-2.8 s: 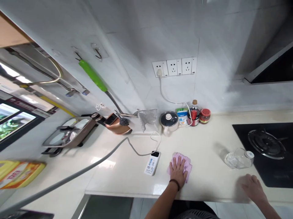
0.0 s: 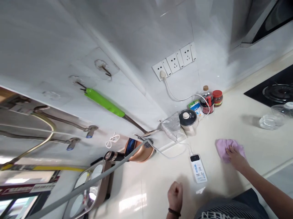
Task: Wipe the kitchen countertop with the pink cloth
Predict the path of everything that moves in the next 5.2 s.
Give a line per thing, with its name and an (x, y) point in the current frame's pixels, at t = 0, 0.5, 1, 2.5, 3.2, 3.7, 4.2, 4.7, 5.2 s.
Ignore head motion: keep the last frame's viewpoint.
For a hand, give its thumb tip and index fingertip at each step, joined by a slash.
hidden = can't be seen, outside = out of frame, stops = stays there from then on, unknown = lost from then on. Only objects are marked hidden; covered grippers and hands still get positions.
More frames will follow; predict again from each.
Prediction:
pink cloth: (230, 150) (229, 165) (226, 158) (232, 142) (203, 130) (194, 141) (200, 149) (181, 147) (217, 155)
white power bank: (198, 168) (198, 168) (198, 168) (198, 168) (198, 168) (198, 168) (198, 168) (183, 169) (187, 171)
left hand: (181, 182)/(178, 193) (222, 186)/(222, 172) (233, 177)/(228, 159) (237, 147)/(237, 138) (207, 131)/(203, 127) (199, 138)/(193, 135) (204, 153)/(198, 147) (185, 144)/(180, 142) (223, 161)/(219, 150)
right hand: (231, 158)/(224, 151) (234, 174)/(224, 164) (232, 174)/(226, 168) (271, 168)/(264, 163) (273, 164)/(266, 160) (267, 166)/(260, 163) (261, 167)/(254, 165) (266, 173)/(259, 169) (259, 164)/(252, 161)

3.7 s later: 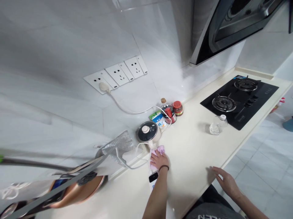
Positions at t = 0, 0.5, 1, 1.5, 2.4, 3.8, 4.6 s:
pink cloth: (157, 158) (163, 166) (143, 168) (180, 169) (190, 174) (168, 172) (176, 172)
clear plastic bottle with white cap: (217, 125) (217, 125) (217, 125) (217, 125) (217, 125) (217, 125) (201, 138)
white power bank: (154, 181) (154, 181) (139, 200) (145, 200) stops
left hand: (162, 154)/(156, 151) (167, 170)/(162, 163) (147, 163)/(142, 162) (184, 174)/(181, 163) (195, 182)/(194, 169) (173, 170)/(166, 166) (182, 171)/(176, 165)
right hand: (215, 174)/(211, 170) (210, 177)/(206, 174) (214, 181)/(210, 176) (209, 174)/(205, 171) (223, 156)/(219, 155) (232, 147)/(235, 137) (210, 140)/(201, 131)

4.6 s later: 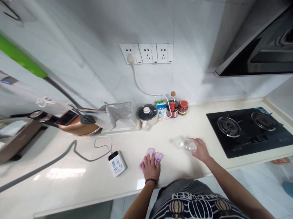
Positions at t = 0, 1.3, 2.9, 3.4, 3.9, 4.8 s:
pink cloth: (152, 159) (182, 145) (203, 122) (195, 121) (192, 142) (161, 146)
clear plastic bottle with white cap: (188, 145) (212, 145) stops
left hand: (157, 162)/(154, 154) (188, 155)/(190, 146) (206, 126)/(208, 121) (197, 125)/(200, 120) (195, 149)/(198, 142) (167, 153)/(166, 146)
right hand: (195, 151)/(191, 139) (214, 168)/(217, 159) unknown

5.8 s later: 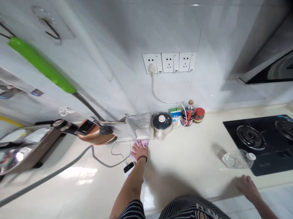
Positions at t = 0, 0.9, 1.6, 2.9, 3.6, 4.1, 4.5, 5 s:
pink cloth: (139, 148) (158, 188) (192, 173) (174, 164) (185, 174) (157, 167) (155, 170) (159, 170)
clear plastic bottle with white cap: (238, 159) (238, 159) (238, 159) (238, 159) (238, 159) (237, 158) (201, 164) (207, 159)
left hand: (145, 146)/(139, 143) (163, 188)/(157, 178) (197, 181)/(194, 168) (175, 171)/(178, 161) (189, 182)/(192, 175) (156, 174)/(159, 164) (158, 176)/(159, 165) (162, 176)/(163, 166)
right hand: (239, 188)/(237, 183) (238, 183)/(240, 176) (237, 183)/(242, 175) (238, 185)/(239, 175) (237, 185)/(240, 174) (234, 164)/(246, 154) (210, 172)/(204, 157) (213, 168)/(211, 153)

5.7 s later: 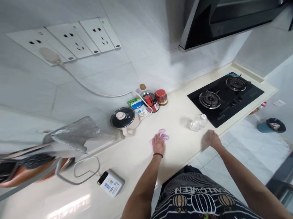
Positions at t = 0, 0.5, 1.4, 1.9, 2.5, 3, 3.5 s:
pink cloth: (159, 138) (186, 139) (160, 165) (183, 138) (133, 162) (183, 148) (123, 150)
left hand: (162, 142)/(164, 135) (188, 142)/(192, 138) (162, 172)/(168, 165) (185, 142)/(189, 137) (139, 160)/(135, 155) (185, 153)/(188, 146) (128, 148)/(123, 144)
right hand: (206, 138)/(208, 129) (210, 144)/(207, 133) stops

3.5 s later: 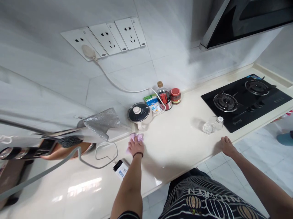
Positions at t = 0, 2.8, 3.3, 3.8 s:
pink cloth: (136, 142) (161, 125) (193, 128) (193, 144)
left hand: (140, 141)/(136, 137) (164, 126)/(162, 121) (195, 133)/(199, 127) (193, 151)/(199, 143)

